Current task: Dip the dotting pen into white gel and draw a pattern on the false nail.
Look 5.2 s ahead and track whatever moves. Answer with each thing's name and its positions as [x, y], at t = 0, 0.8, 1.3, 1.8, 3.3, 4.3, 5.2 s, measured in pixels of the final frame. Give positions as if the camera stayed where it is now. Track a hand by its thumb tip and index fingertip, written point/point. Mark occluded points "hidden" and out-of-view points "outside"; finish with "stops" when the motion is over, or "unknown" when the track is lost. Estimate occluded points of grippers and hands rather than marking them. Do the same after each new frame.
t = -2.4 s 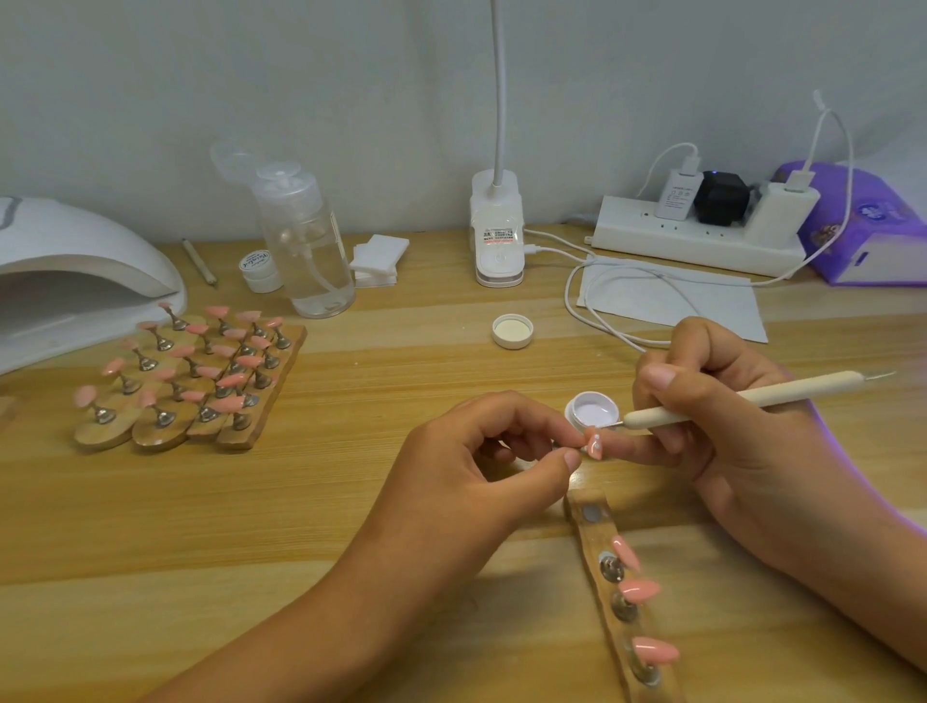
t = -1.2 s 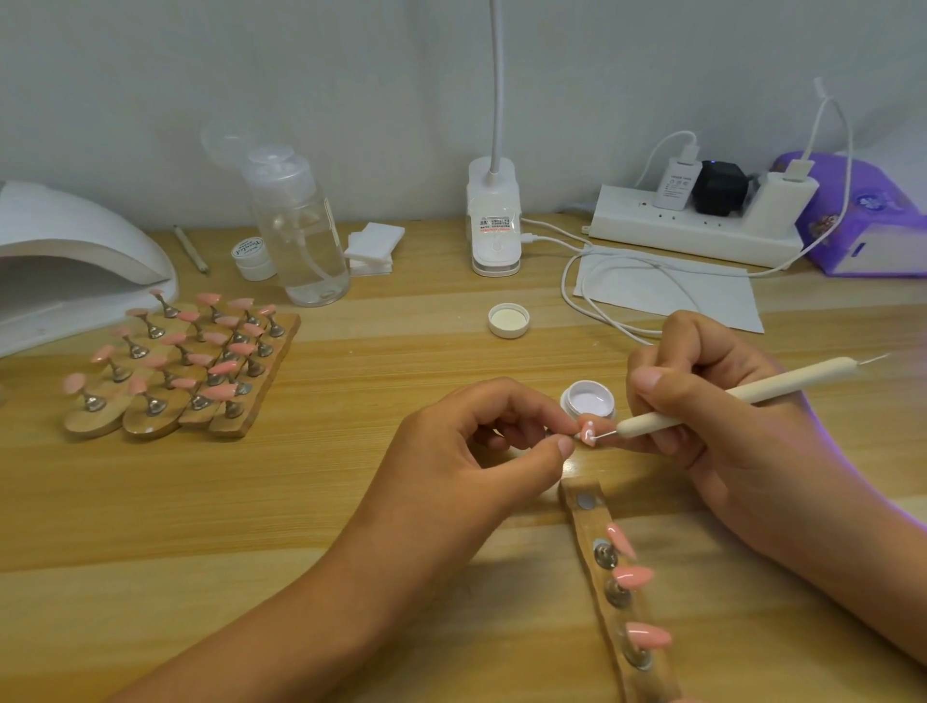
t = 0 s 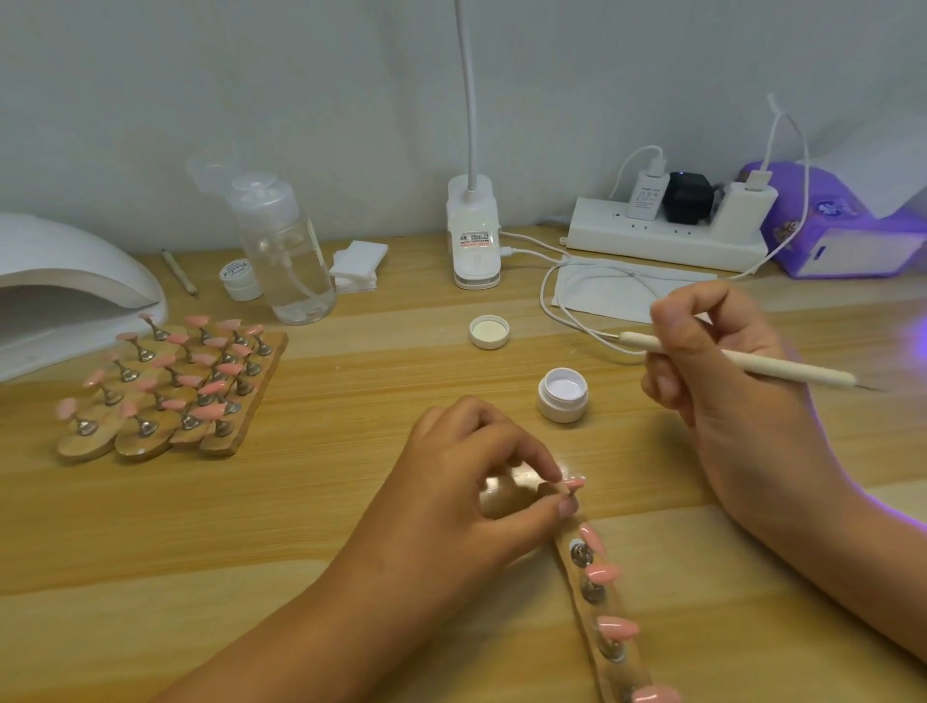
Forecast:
cream dotting pen: [739, 361] [633, 314] [640, 312] [716, 392] [696, 391] [687, 397] [694, 407]
pink false nail on metal stand: [588, 544] [492, 398] [519, 397] [543, 428] [548, 436] [545, 435] [539, 429]
left hand: [586, 510]/[573, 490] [502, 415]/[510, 406] [520, 428]/[533, 398] [553, 444]/[541, 437] [553, 460]/[542, 447] [549, 458]/[539, 444] [542, 450]/[535, 440]
right hand: [660, 308]/[674, 328] [589, 339]/[577, 347] [588, 341]/[575, 341] [616, 376]/[641, 379] [577, 381]/[635, 398] [576, 379]/[631, 413] [597, 398]/[632, 410]

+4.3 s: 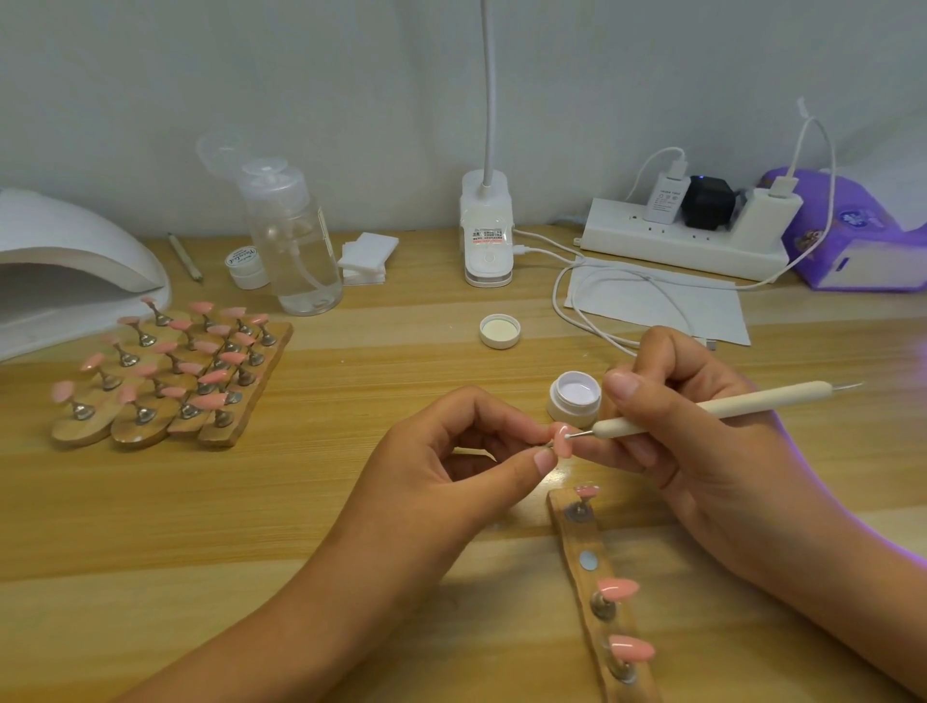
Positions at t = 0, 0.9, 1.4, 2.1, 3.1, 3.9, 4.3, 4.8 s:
cream dotting pen: [716, 409] [724, 420] [724, 427] [751, 378] [637, 323] [743, 402] [719, 412] [715, 415]
right hand: [596, 384]/[653, 422] [621, 406]/[655, 419] [606, 418]/[649, 429] [666, 348]/[664, 337] [596, 368]/[578, 365] [642, 385]/[679, 415] [609, 399]/[647, 427] [587, 410]/[644, 429]

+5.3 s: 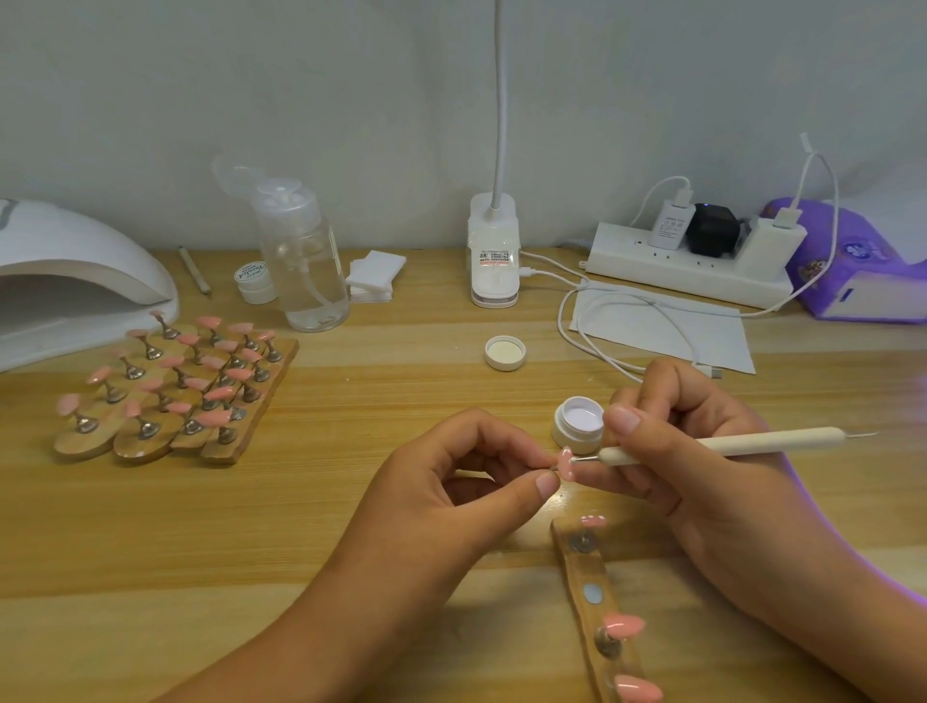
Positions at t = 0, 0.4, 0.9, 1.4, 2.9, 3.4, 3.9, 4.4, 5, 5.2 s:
cream dotting pen: [724, 445] [723, 441] [719, 442] [764, 377] [734, 337] [721, 351] [765, 439] [748, 445] stops
pink false nail on metal stand: [563, 465] [565, 466] [565, 469] [555, 486] [613, 572] stops
pink false nail on metal stand: [620, 631] [620, 631] [620, 631] [620, 631] [639, 637] [649, 634] [574, 475] stops
left hand: [566, 490]/[558, 475] [565, 492]/[558, 478] [564, 491]/[559, 479] [592, 531]/[567, 501] [637, 624]/[646, 619] [645, 610]/[639, 606] [579, 508]/[575, 489] stops
right hand: [600, 423]/[653, 453] [623, 421]/[658, 445] [609, 423]/[645, 451] [694, 364]/[668, 356] [654, 345]/[653, 352] [638, 361]/[646, 370] [644, 417]/[688, 436] [609, 426]/[672, 450] [609, 433]/[661, 451] [628, 418]/[665, 449]

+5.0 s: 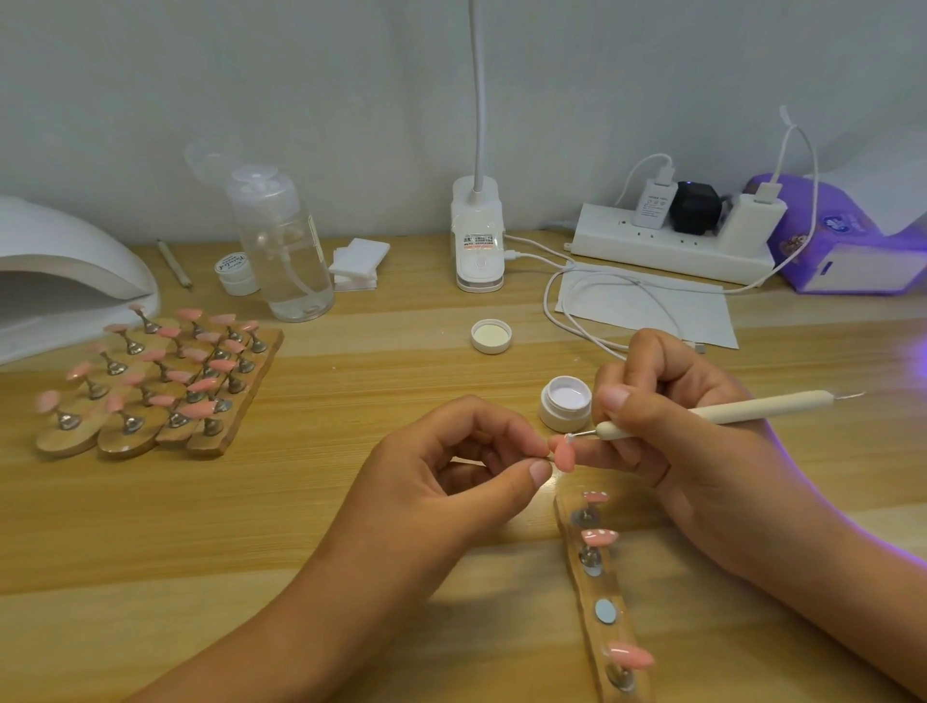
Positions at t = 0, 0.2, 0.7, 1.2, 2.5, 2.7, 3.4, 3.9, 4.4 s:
cream dotting pen: [716, 415] [717, 413] [715, 419] [716, 414] [752, 389] [760, 385] [768, 372] [655, 318] [647, 330]
pink false nail on metal stand: [562, 455] [562, 452] [560, 450] [560, 450] [549, 441] [588, 504] [615, 592] stops
pink false nail on metal stand: [627, 661] [627, 661] [627, 661] [627, 661] [627, 661] [627, 661] [627, 661] [632, 657] [600, 539]
left hand: [555, 478]/[553, 464] [557, 480]/[555, 466] [555, 478]/[555, 464] [553, 478]/[555, 466] [561, 478]/[551, 456] [594, 537]/[590, 511] [619, 613]/[595, 597] [630, 670]/[643, 651] [629, 583]/[624, 561]
right hand: [590, 407]/[641, 423] [608, 392]/[645, 420] [595, 415]/[637, 427] [587, 410]/[643, 426] [648, 344]/[673, 384] [648, 332]/[676, 374] [655, 323]/[652, 327] [593, 343]/[579, 362] [581, 351]/[574, 368]

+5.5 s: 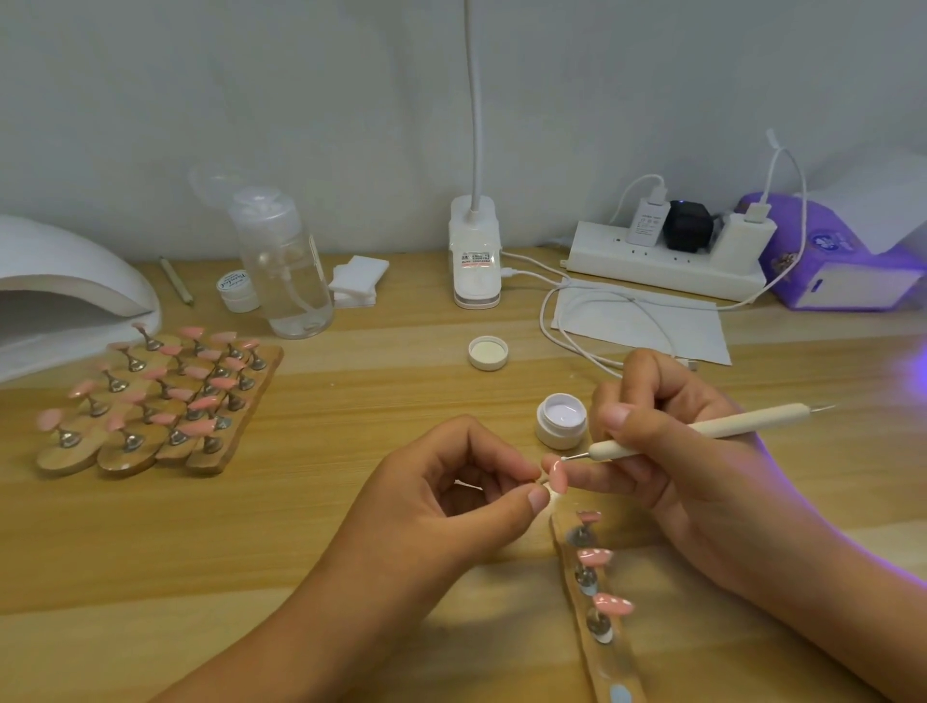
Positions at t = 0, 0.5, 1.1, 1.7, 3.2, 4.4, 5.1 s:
cream dotting pen: [701, 431] [700, 428] [699, 436] [697, 442] [695, 442] [684, 330] [696, 428]
right hand: [600, 420]/[642, 438] [601, 413]/[644, 434] [602, 416]/[638, 438] [588, 433]/[634, 452] [592, 434]/[637, 453] [599, 353]/[593, 353] [589, 421]/[641, 439]

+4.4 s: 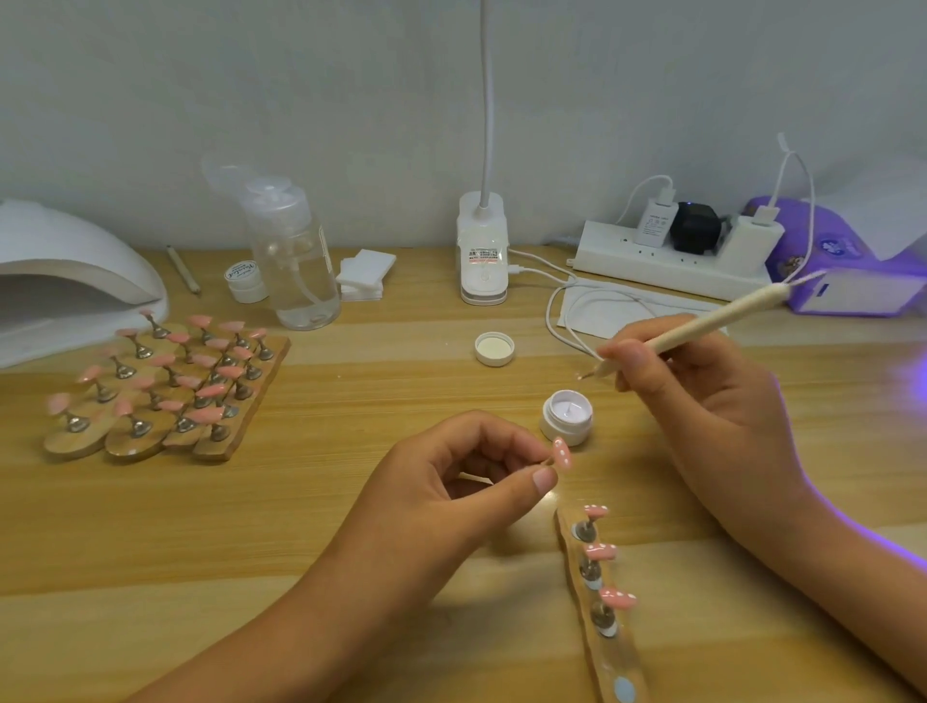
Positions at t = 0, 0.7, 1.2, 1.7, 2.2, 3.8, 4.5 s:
cream dotting pen: [695, 328] [706, 425] [701, 432] [702, 431] [702, 431] hidden hidden
pink false nail on metal stand: [561, 455] [562, 464] [561, 463] [559, 463] [559, 463] hidden [592, 651]
right hand: [609, 349]/[602, 349] [599, 416]/[650, 434] [582, 425]/[642, 439] [606, 417]/[650, 439] [606, 419]/[650, 439] unknown

